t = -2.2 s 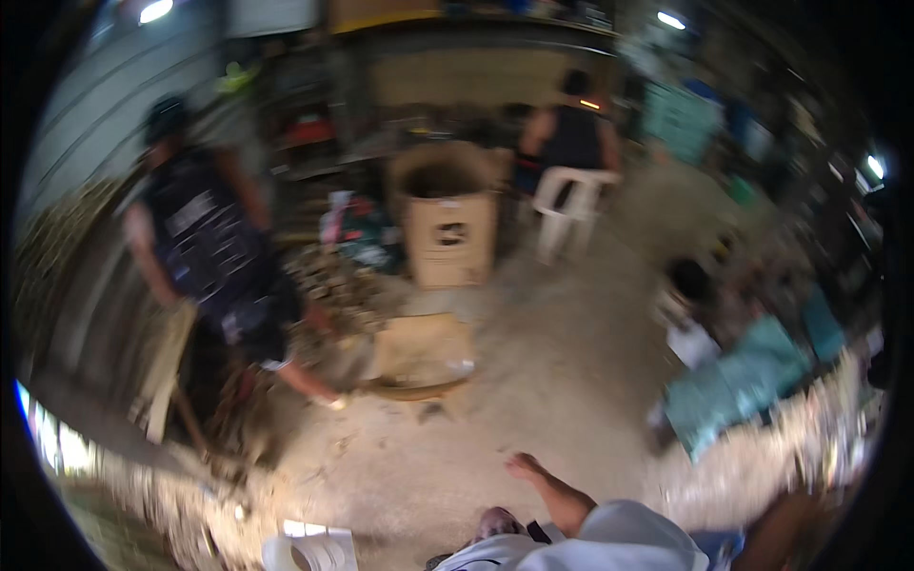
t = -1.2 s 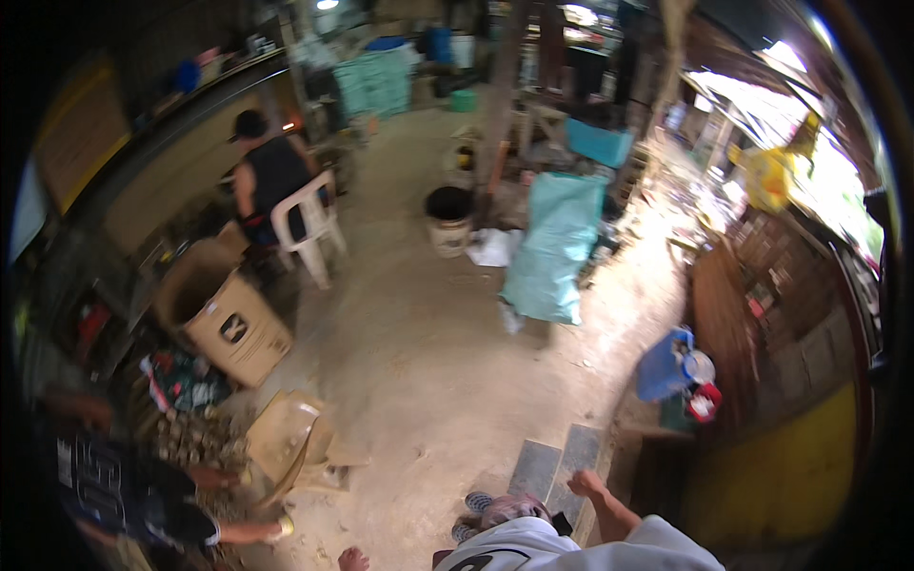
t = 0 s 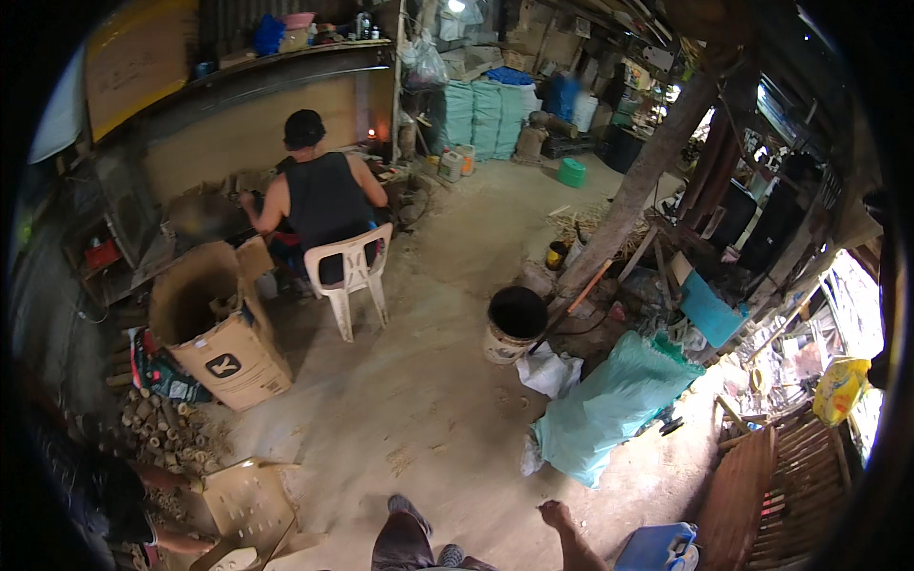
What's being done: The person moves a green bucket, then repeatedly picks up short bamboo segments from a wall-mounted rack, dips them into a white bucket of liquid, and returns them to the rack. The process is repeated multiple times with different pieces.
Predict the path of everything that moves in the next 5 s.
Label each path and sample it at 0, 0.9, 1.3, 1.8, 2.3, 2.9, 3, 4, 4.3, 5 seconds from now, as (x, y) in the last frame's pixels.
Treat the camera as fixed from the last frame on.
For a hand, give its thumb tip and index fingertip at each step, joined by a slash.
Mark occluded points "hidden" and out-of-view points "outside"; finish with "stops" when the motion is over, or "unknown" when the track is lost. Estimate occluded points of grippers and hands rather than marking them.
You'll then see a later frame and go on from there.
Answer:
left hand: (331, 568)/(332, 566) (424, 300)/(423, 305) (439, 234)/(437, 238) (436, 199)/(431, 203) (525, 138)/(523, 141) (556, 142)/(553, 144) (568, 136)/(566, 138) (664, 139)/(665, 141) (669, 137)/(669, 140) (680, 141)/(680, 143)
right hand: (537, 507)/(541, 510) (509, 377)/(511, 385) (523, 321)/(525, 329) (516, 256)/(515, 264) (561, 190)/(561, 199) (628, 167)/(629, 171) (628, 166)/(629, 170) (688, 165)/(689, 169) (680, 170)/(680, 173) (706, 160)/(707, 163)

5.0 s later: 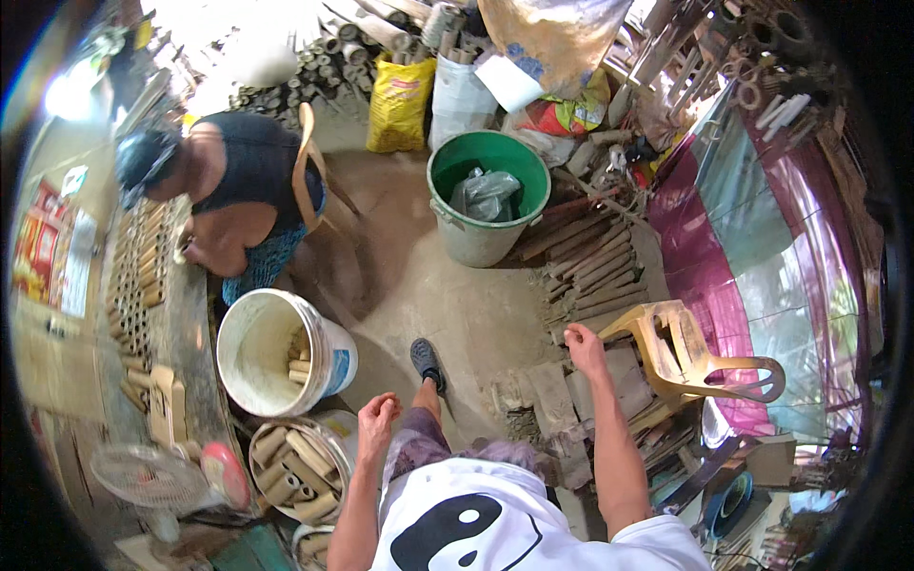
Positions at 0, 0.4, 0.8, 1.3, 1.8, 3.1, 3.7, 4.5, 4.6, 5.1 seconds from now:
large green bucket: (486, 200) (486, 200) (486, 200) (484, 207) (477, 208) (499, 218) (544, 355) outside outside outside
clear plastic bag: (486, 194) (486, 194) (486, 194) (468, 213) (564, 255) (639, 248) hidden hidden hidden hidden
left hand: (390, 401)/(395, 396) (386, 269)/(387, 275) (427, 192)/(414, 196) (425, 192)/(418, 193) (433, 203)/(420, 204) (501, 170)/(497, 172) (589, 314)/(580, 327) outside outside outside
right hand: (566, 335)/(568, 331) (486, 276)/(491, 276) (486, 206)/(509, 207) (459, 219)/(468, 218) (622, 280)/(633, 285) (501, 353)/(502, 357) (432, 451)/(430, 468) outside outside outside

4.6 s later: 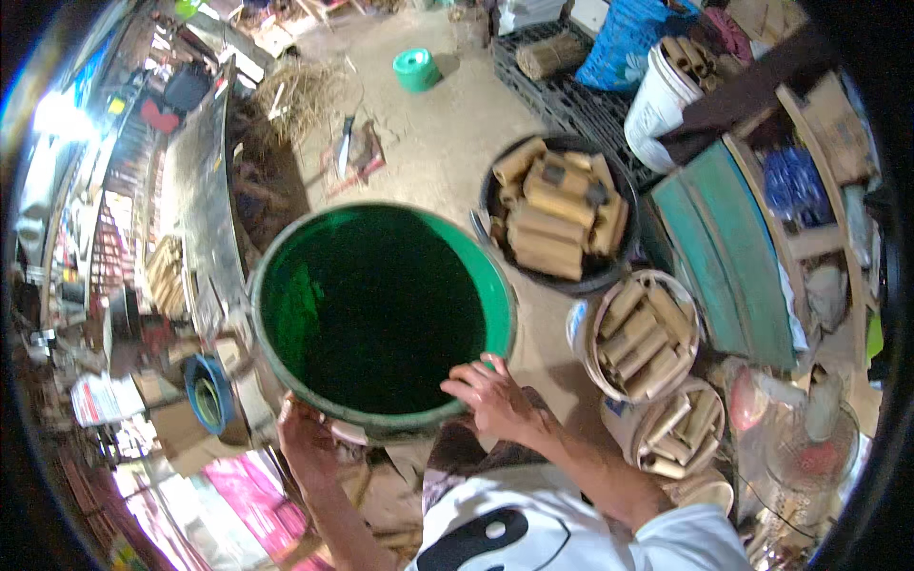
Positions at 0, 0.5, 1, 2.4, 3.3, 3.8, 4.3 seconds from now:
large green bucket: (383, 318) (347, 170) (330, 76) outside (288, 12) (265, 26) (246, 41)
left hand: (283, 408)/(295, 394) (254, 126)/(265, 131) (258, 50)/(264, 53) outside (299, 28)/(301, 33) (277, 32)/(278, 37) (250, 50)/(252, 54)
right hand: (467, 406)/(445, 383) (378, 213)/(375, 194) (349, 65)/(346, 63) outside outside outside (234, 17)/(235, 16)

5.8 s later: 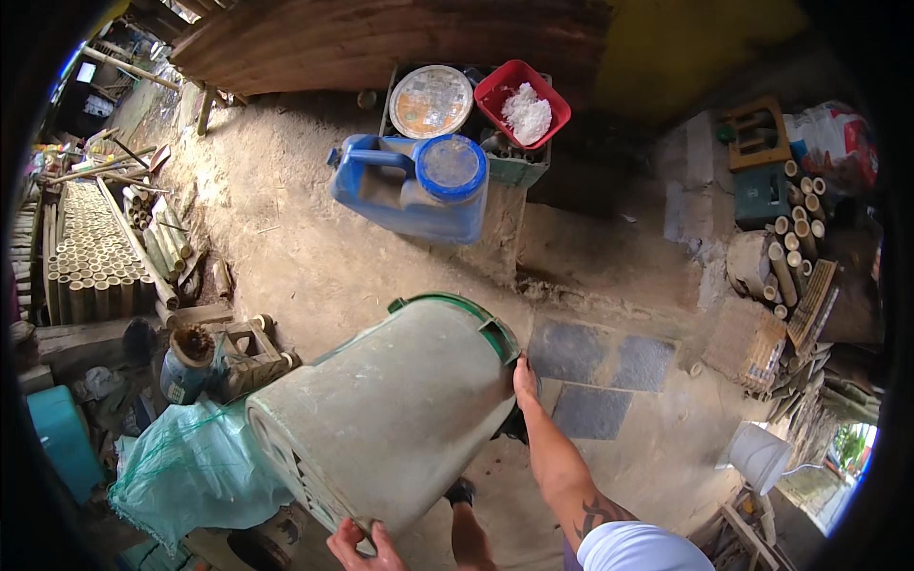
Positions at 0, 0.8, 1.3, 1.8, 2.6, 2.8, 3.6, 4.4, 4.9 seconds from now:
large green bucket: (386, 414) (379, 473) (552, 498) (738, 474) (750, 437) (750, 437) hidden hidden hidden
left hand: (374, 529)/(352, 524) outside (396, 500)/(380, 489) (633, 543)/(628, 526) (695, 480)/(687, 466) (737, 482)/(734, 470) (794, 516)/(793, 510) unknown
right hand: (513, 351)/(513, 358) (478, 404)/(485, 398) (638, 516)/(633, 500) (712, 498)/(714, 494) (693, 556)/(692, 553) outside unknown

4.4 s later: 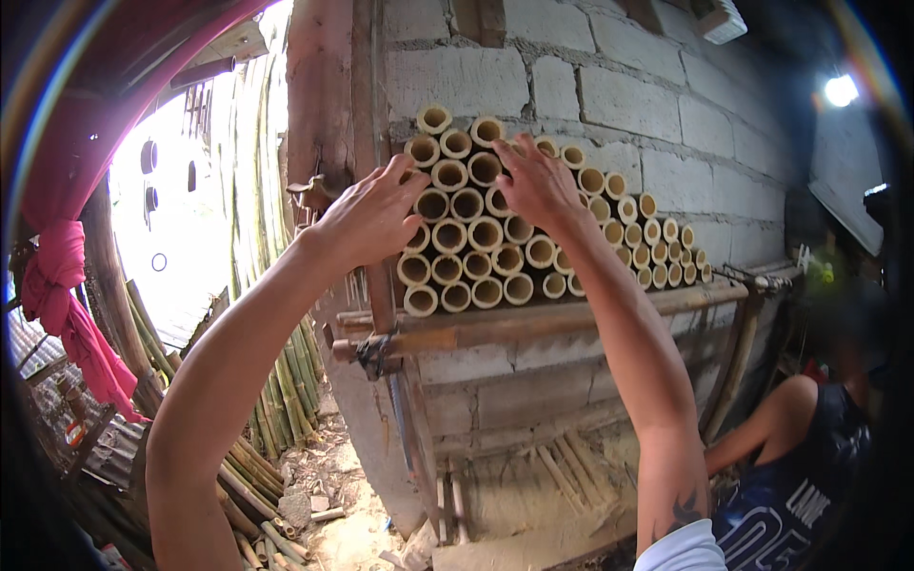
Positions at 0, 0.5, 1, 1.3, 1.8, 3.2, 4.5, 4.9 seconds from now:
bunch of short bamboo segments: (477, 147) (477, 147) (479, 141) (484, 123) (483, 139) (483, 132) (469, 124) (477, 95)
left hand: (415, 216)/(423, 176) (427, 170)/(435, 129) (425, 165)/(443, 127) (421, 165)/(432, 119) (425, 166)/(441, 119) (446, 109)/(450, 105) (410, 145)/(419, 130) (369, 168)/(380, 147)
right hand: (505, 176)/(500, 140) (486, 172)/(462, 153) (478, 160)/(459, 143) (488, 133)/(467, 113) (482, 156)/(465, 135) (484, 153)/(453, 115) (485, 146)/(459, 134) (498, 73)/(475, 54)

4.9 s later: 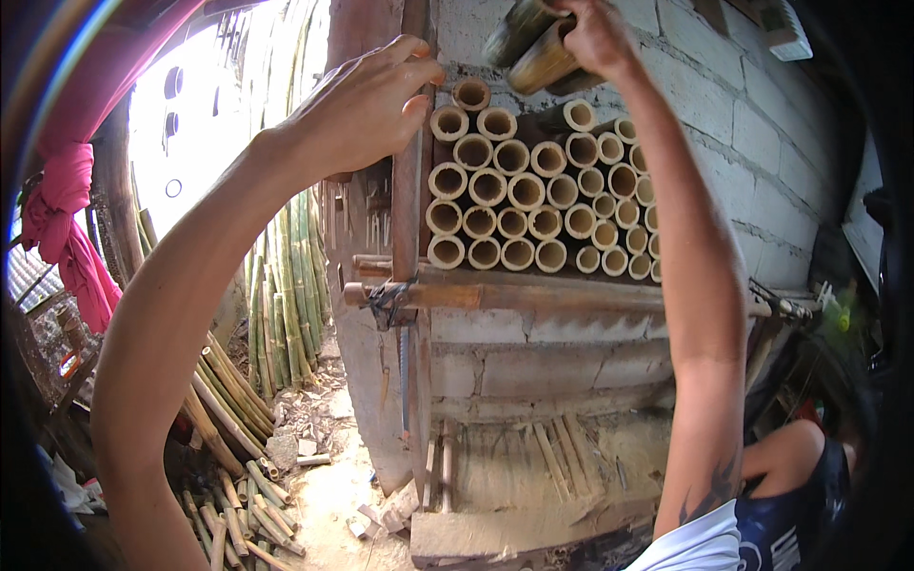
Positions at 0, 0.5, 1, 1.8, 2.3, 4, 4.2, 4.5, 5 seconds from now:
bunch of short bamboo segments: (540, 46) (583, 242) outside outside outside outside outside outside outside
left hand: (415, 97)/(429, 76) (328, 291)/(345, 256) (384, 286)/(403, 245) (477, 157)/(471, 123) (482, 152)/(481, 127) unknown
right hand: (563, 29)/(541, 6) (655, 254)/(639, 192) outside outside outside outside outside outside outside

